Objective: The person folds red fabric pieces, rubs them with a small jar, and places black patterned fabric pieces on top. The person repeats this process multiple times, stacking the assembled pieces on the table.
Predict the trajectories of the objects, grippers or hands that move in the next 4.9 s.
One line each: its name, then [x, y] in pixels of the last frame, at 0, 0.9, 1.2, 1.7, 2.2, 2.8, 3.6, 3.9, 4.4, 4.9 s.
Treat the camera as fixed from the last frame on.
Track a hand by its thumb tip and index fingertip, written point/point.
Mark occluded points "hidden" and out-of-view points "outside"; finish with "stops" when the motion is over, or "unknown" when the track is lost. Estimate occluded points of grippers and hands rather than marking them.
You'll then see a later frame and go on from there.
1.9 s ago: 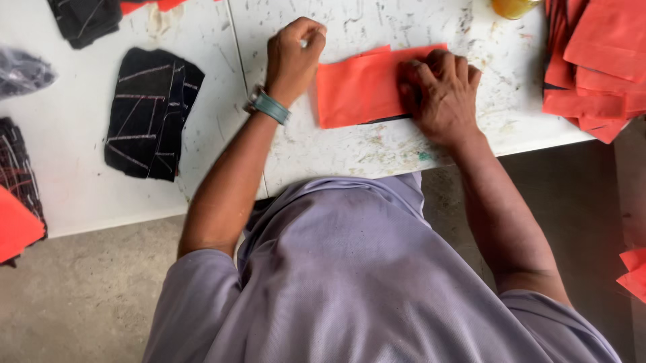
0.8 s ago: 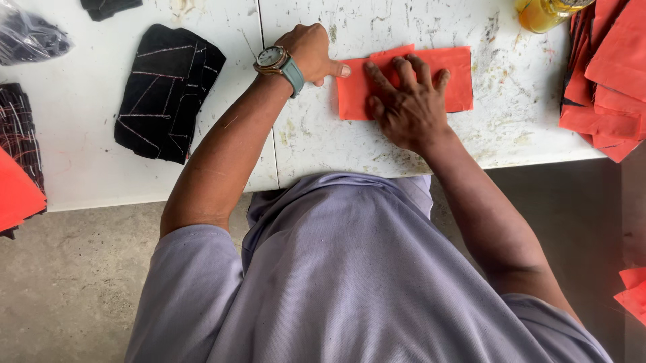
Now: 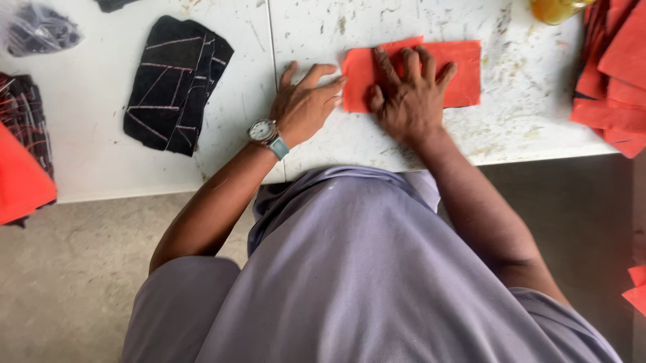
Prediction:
black stitched panel with red backing: [412, 76] [396, 101] [403, 99] [404, 109] [402, 86] [410, 71] [404, 70] [408, 73] [410, 70] [422, 73]
small yellow jar: [557, 8] [557, 8] outside [368, 56] [428, 32] [487, 0] [496, 3] [485, 29] [511, 31] [529, 36]
left hand: [337, 105]/[343, 85] [333, 88]/[315, 51] [374, 128]/[386, 117] [381, 139]/[406, 119] [389, 134]/[404, 107] [408, 141]/[408, 99] [402, 128]/[404, 101] [401, 94]/[423, 81] [401, 102]/[423, 80] [422, 101]/[433, 76]
right hand: [376, 93]/[381, 54] [504, 64]/[541, 35] [513, 15]/outside [375, 64]/[363, 16] [420, 55]/[422, 5] [448, 22]/outside [453, 34]/outside [460, 46]/[480, 5] [466, 66]/[491, 22] [488, 65]/[521, 28]

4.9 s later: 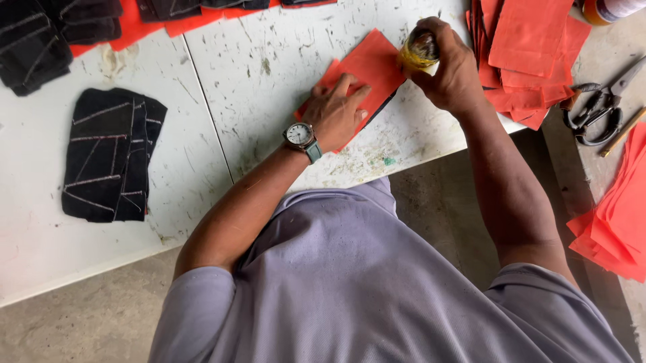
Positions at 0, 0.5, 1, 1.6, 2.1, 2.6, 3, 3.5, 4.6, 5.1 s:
black stitched panel with red backing: [353, 89] [355, 93] [361, 88] [355, 80] [344, 68] [340, 67] [340, 75] [359, 95] [356, 89] [349, 92]
small yellow jar: [421, 49] [413, 56] [359, 128] [394, 33] [412, 50] [417, 49] [404, 70] [372, 114] [352, 132] [404, 43]
left hand: [360, 114]/[364, 89] [330, 133]/[352, 90] [331, 128]/[356, 84] [346, 130]/[342, 85] [349, 99]/[361, 71] [348, 101]/[361, 72] [351, 103]/[354, 73] [328, 117]/[344, 85] [326, 125]/[338, 84] [314, 137]/[336, 97]
right hand: [408, 73]/[426, 37] [385, 86]/[400, 42] [370, 126]/[366, 89] [387, 51]/[399, 10] [394, 92]/[400, 51] [403, 86]/[415, 49] [390, 86]/[399, 50] [392, 75]/[403, 31] [353, 149]/[342, 110] [388, 64]/[398, 18]

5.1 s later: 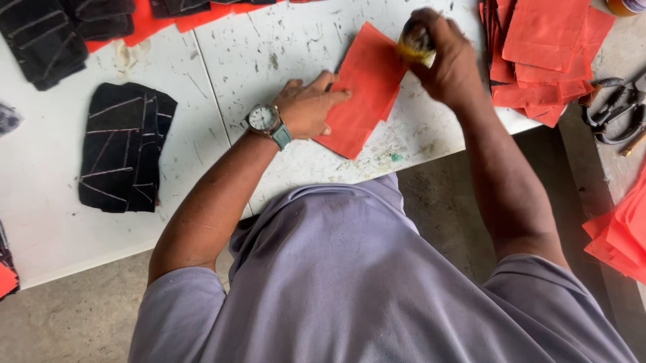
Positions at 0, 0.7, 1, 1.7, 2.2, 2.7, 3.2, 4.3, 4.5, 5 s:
black stitched panel with red backing: [360, 91] [352, 128] [348, 90] [361, 78] [357, 85] [360, 117] [354, 120] [469, 36] [566, 5] [586, 2]
small yellow jar: [417, 42] outside stops
left hand: [323, 136]/[346, 96] [322, 181]/[332, 170] [320, 50]/[325, 26] [307, 29]/[332, 12] [331, 63]/[339, 40] [336, 81]/[347, 58] [329, 89]/[335, 72] [386, 141]/[411, 113] [404, 308]/[461, 305] [336, 200]/[337, 165]
right hand: [400, 63]/[411, 17] [422, 16]/outside [387, 106]/[382, 65] [391, 99]/[398, 62] [387, 102]/[392, 74] [410, 67]/[400, 67] [396, 66]/[390, 65] [504, 55]/[525, 46] [594, 11]/[614, 1] [431, 52]/outside

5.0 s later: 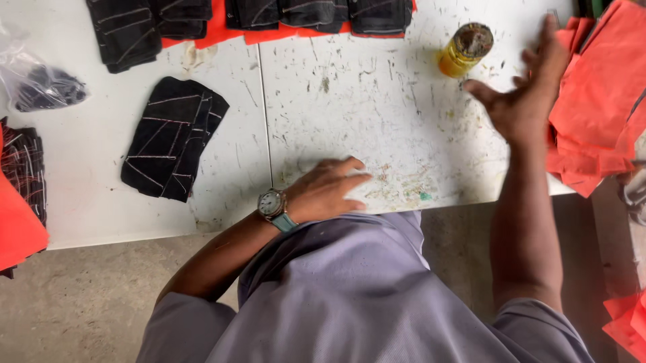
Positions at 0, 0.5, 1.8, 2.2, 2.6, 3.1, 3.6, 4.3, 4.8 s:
small yellow jar: [465, 49] [496, 35] [505, 21] stops
stack of black stitched panels: [381, 15] [381, 15] outside outside [393, 1] [404, 82] [407, 85] [454, 66] [431, 73]
stack of red fabric sheets: hidden hidden [375, 32] [369, 27] [392, 1] [397, 70] [400, 73] [408, 99] [391, 84]
left hand: [364, 209]/[369, 177] [337, 138]/[336, 115] [326, 6]/outside [325, 3]/outside [324, 6]/outside [322, 17]/outside outside [363, 69]/[423, 106] [398, 85]/[414, 74]
right hand: [470, 93]/[545, 37] [484, 57]/[531, 11] outside outside [406, 9]/[405, 12] [419, 97]/[416, 90] [421, 106]/[433, 72] [470, 108]/[471, 61] [458, 99]/[446, 67]

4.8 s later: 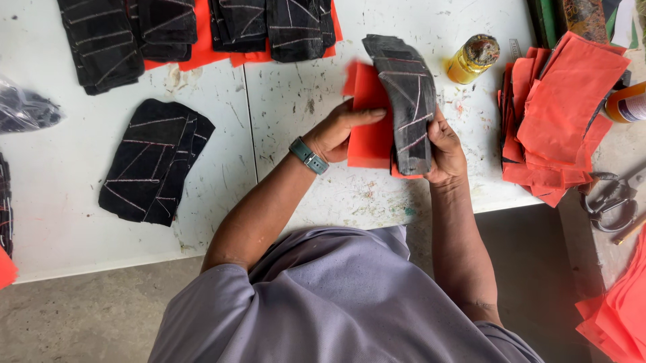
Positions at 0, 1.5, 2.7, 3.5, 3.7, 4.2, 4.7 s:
stack of black stitched panels: [407, 103] [416, 180] [262, 137] [250, 127] [260, 122] [252, 125] [252, 125]
stack of red fabric sheets: [370, 116] [391, 70] [369, 60] stops
black panel with pink stitching: hidden hidden hidden [333, 89] [347, 100] [393, 100] [375, 157]
left hand: [376, 114]/[391, 103] [355, 69]/[367, 34] [229, 134]/[208, 108] [260, 130]/[235, 90] [250, 120]/[220, 89] [195, 97]/[171, 76] [299, 88]/[296, 76]
right hand: [433, 127]/[420, 96] [438, 189]/[432, 150] [281, 174]/[281, 136] [373, 94]/[362, 96] [387, 94]/[373, 96] [423, 109]/[417, 108] [339, 120]/[349, 108]

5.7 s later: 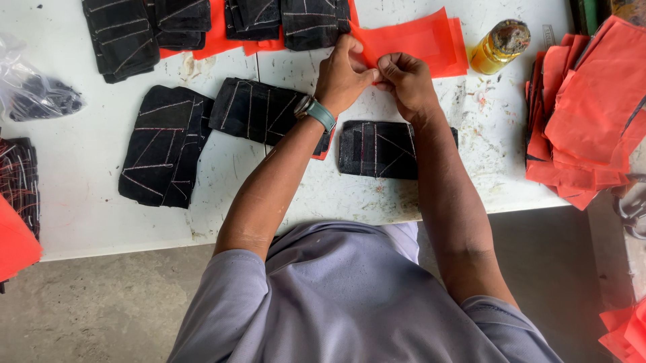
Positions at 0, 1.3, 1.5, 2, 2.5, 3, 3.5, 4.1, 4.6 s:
stack of red fabric sheets: [409, 47] [401, 52] [407, 48] [418, 71] stops
single red fabric sheet: [404, 45] [445, 29] [465, 23] [589, 46] [541, 107] [492, 92] [390, 138] [397, 145] [393, 147]
left hand: [379, 72]/[359, 48] [352, 78]/[366, 41] [365, 76]/[371, 37] [388, 66]/[378, 33] [406, 103]/[441, 110] [410, 130]/[414, 125] [345, 151]/[329, 140] [351, 158]/[336, 131] [345, 163]/[330, 136]
right hand: [384, 60]/[379, 64] [511, 29]/[503, 27] [644, 6]/[613, 17] outside outside/[635, 111] [584, 120]/[626, 95] [441, 162]/[457, 145] [448, 168]/[463, 153] [440, 168]/[461, 153]

